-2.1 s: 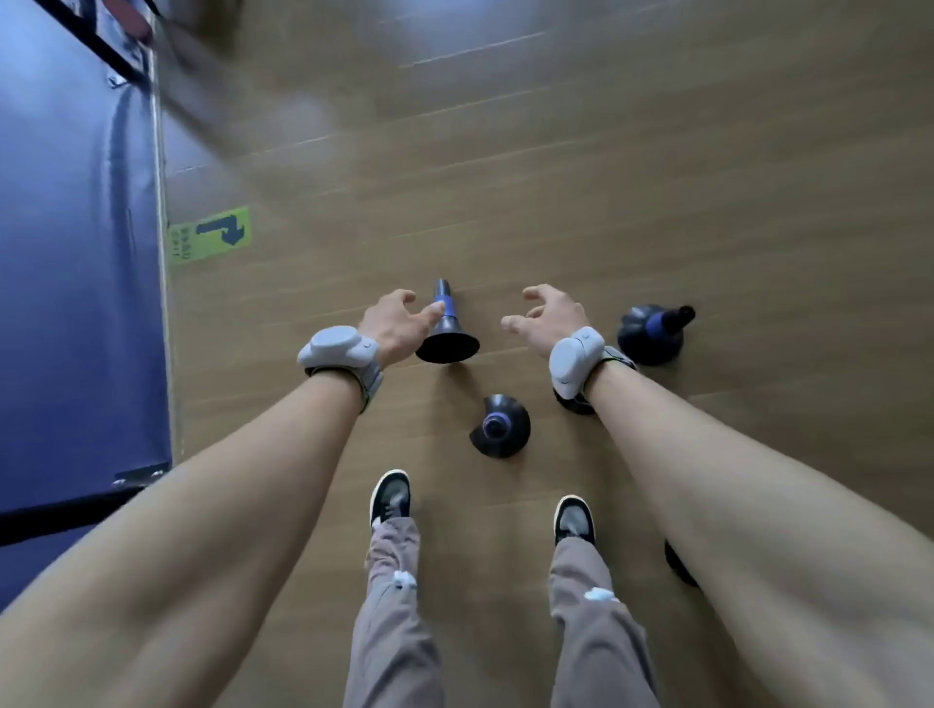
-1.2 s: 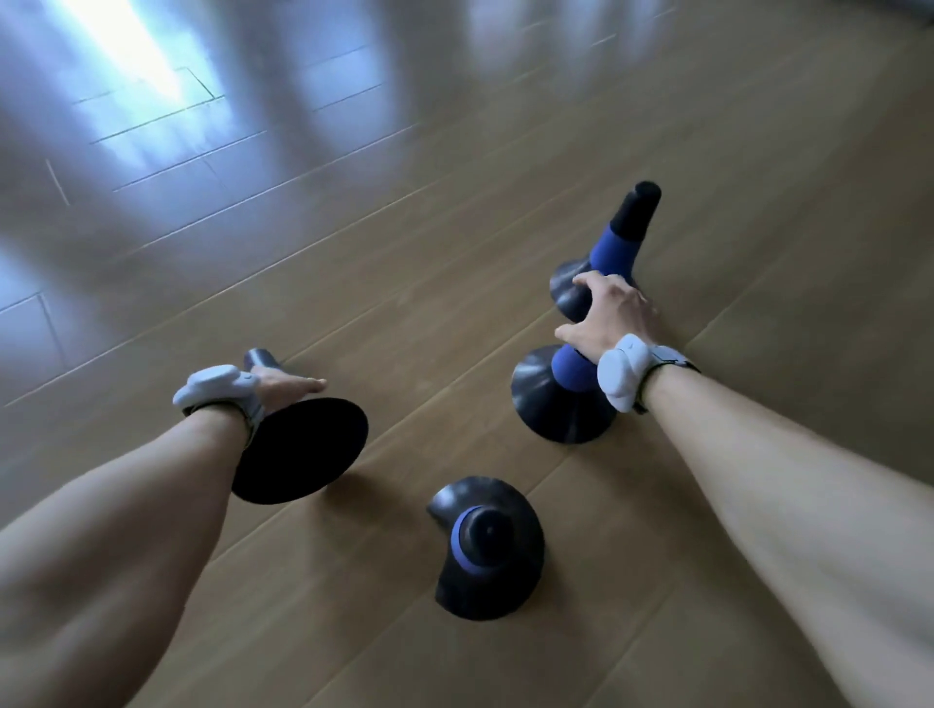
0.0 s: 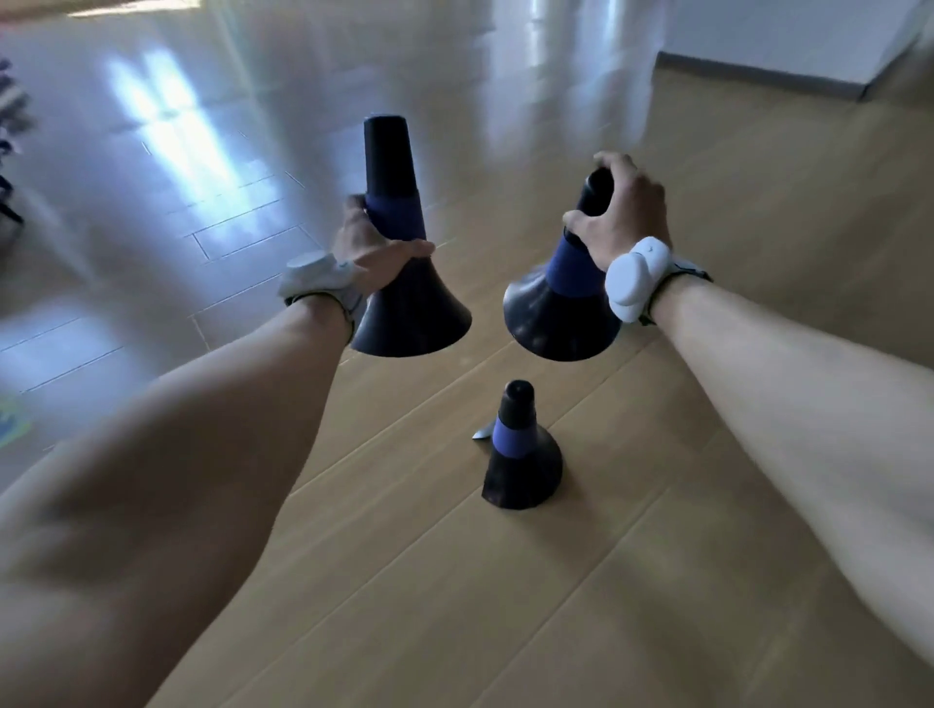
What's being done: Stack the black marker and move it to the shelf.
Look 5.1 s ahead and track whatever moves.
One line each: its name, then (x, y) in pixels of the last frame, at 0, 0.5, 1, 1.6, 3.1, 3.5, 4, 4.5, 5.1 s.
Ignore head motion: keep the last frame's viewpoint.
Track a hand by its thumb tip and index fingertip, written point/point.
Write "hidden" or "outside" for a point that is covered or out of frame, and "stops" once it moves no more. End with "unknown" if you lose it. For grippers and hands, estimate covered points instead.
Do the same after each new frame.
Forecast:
black marker cone with blue band: (403, 263) (397, 268) (486, 268) (495, 437) stops
black marker cone with blue band: (569, 286) (508, 470) (508, 470) hidden hidden hidden hidden hidden hidden
black marker cone with blue band: (597, 262) (597, 262) (597, 262) (597, 262) (623, 274) (600, 277) (593, 269) (472, 217) (338, 303)
black marker cone with blue band: (915, 418) (915, 418) (915, 418) (915, 418) (762, 344) (700, 305) (689, 295) (649, 269) (540, 279)
left hand: (431, 242)/(384, 215) (424, 256)/(375, 220) (518, 280)/(468, 212) (554, 279)/(510, 250) (684, 234)/(660, 223) (628, 226)/(622, 195) (620, 217)/(604, 204) (488, 140)/(468, 92) (307, 206)/(283, 141)
right hand: (572, 212)/(595, 163) (499, 291)/(535, 266) (606, 241)/(615, 256) (626, 254)/(631, 270) (796, 287)/(804, 287) (712, 248)/(720, 250) (703, 243)/(716, 228) (666, 192)/(670, 173) (548, 138)/(555, 117)

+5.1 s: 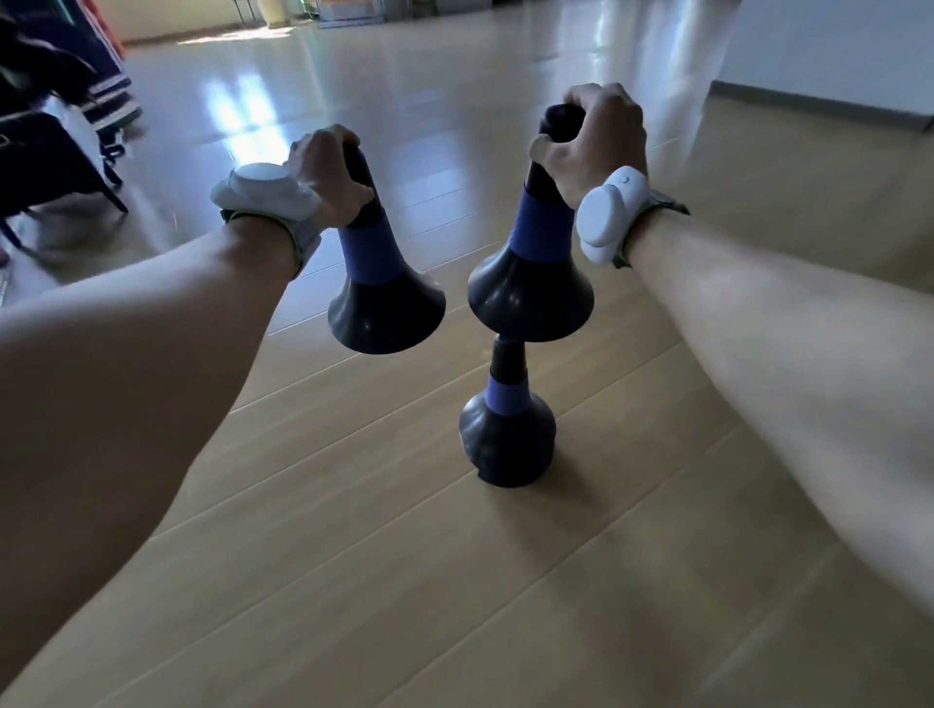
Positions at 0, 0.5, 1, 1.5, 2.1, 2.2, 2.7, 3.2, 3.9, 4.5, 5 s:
black marker cone with blue band: (378, 267) (382, 238) (502, 337) hidden hidden hidden hidden hidden hidden hidden hidden
black marker cone with blue band: (537, 248) (505, 404) hidden hidden hidden hidden hidden hidden hidden hidden hidden
stack of black marker cones: (511, 467) (511, 467) (511, 467) (511, 467) (507, 406) (508, 406) (512, 409) (504, 416) (691, 89) hidden hidden
left hand: (361, 182)/(349, 134) (362, 128)/(350, 73) (515, 200)/(494, 142) (457, 335)/(439, 354) (464, 384)/(468, 413) (469, 384)/(472, 413) (470, 393)/(480, 418) (456, 405)/(473, 419) (586, 75)/(630, 119) unknown
right hand: (547, 134)/(556, 120) (542, 184)/(567, 186) (611, 186)/(618, 199) (567, 342)/(570, 372) (556, 388)/(545, 412) (559, 386)/(549, 406) (561, 396)/(540, 420) (556, 403)/(536, 425) (816, 72)/(718, 167) unknown

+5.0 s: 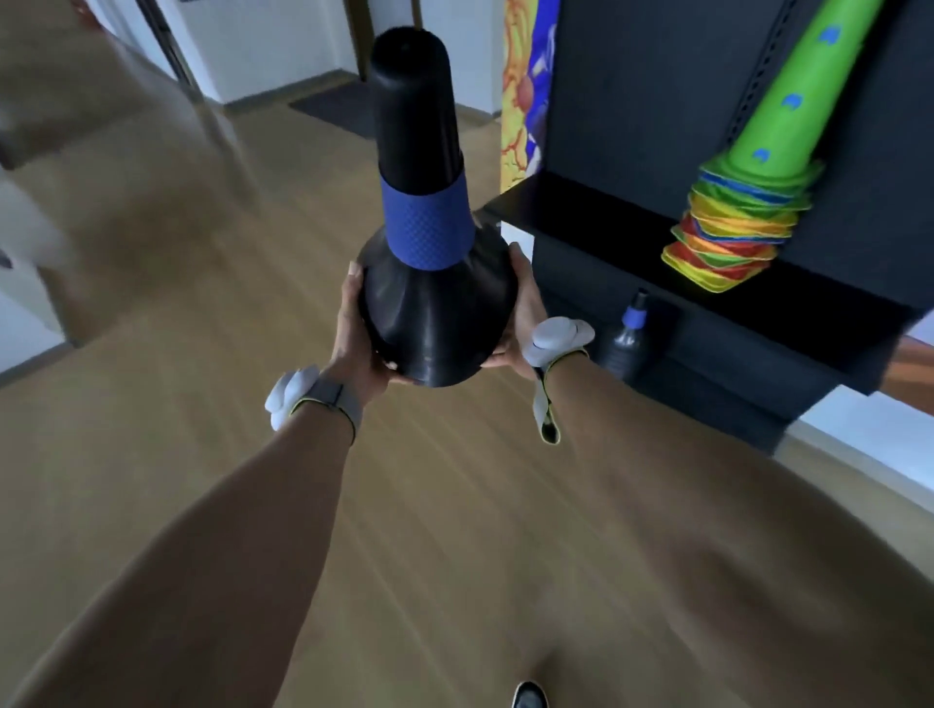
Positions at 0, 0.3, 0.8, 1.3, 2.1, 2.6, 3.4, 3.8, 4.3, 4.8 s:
stack of black marker cones: (435, 270) (505, 284) (564, 301) (603, 249) (639, 245) (655, 256) (660, 222) stops
left hand: (360, 259)/(405, 289) (459, 247)/(484, 273) (530, 233)/(549, 252) (579, 173)/(592, 191) (622, 156)/(624, 184) (636, 165)/(637, 196) (618, 140)/(611, 171) (600, 116)/(596, 155) (595, 68)/(595, 111) (595, 187)/(587, 216)
right hand: (510, 239)/(471, 282) (569, 253)/(544, 276) (614, 248)/(585, 276) (653, 198)/(623, 223) (668, 182)/(651, 213) (678, 203)/(673, 220) (647, 151)/(638, 183) (632, 118)/(621, 158) (648, 75)/(632, 121) (637, 194)/(622, 227)

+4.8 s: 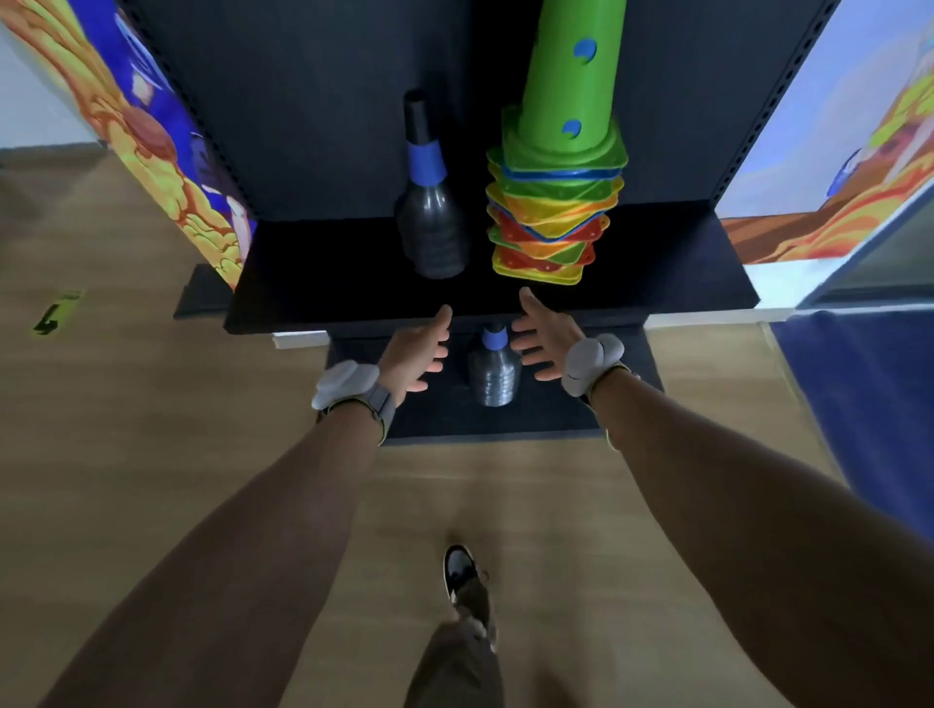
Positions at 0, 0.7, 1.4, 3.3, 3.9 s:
stack of black marker cones: (495, 368) (495, 368) (498, 373) (520, 405) (517, 416)
left hand: (450, 306)/(452, 337) (466, 362)/(462, 373) (468, 371)/(479, 377) (496, 386)/(501, 393) (472, 384)/(500, 406)
right hand: (521, 289)/(511, 329) (519, 363)/(521, 372) (519, 376)/(510, 378) (544, 420)/(526, 426) (558, 426)/(529, 438)

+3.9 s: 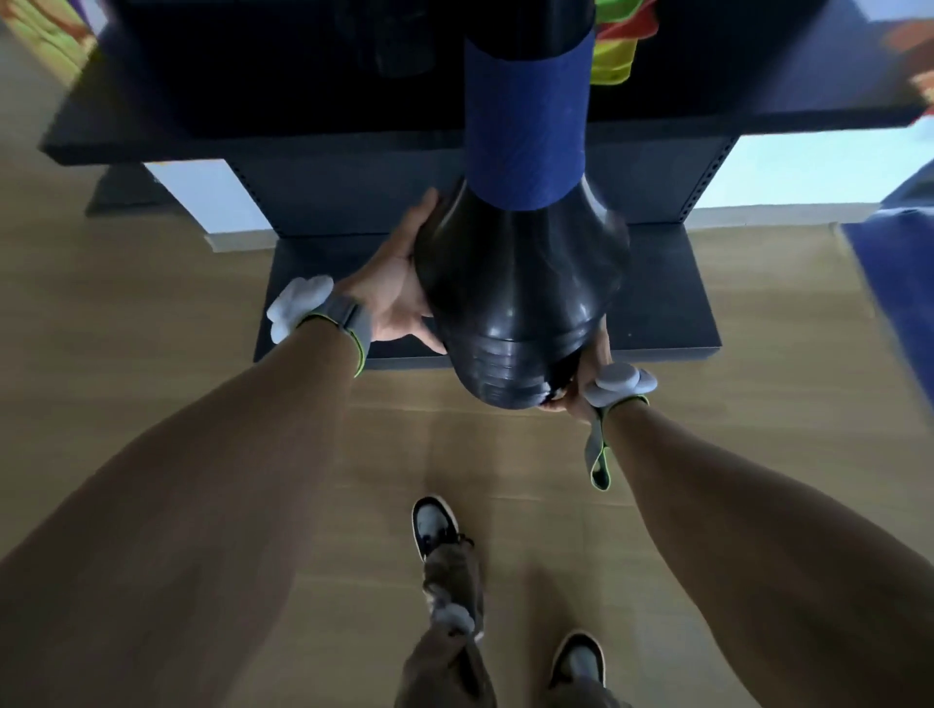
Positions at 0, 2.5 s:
left hand: (431, 194)/(486, 252) outside
right hand: (591, 295)/(537, 325) outside

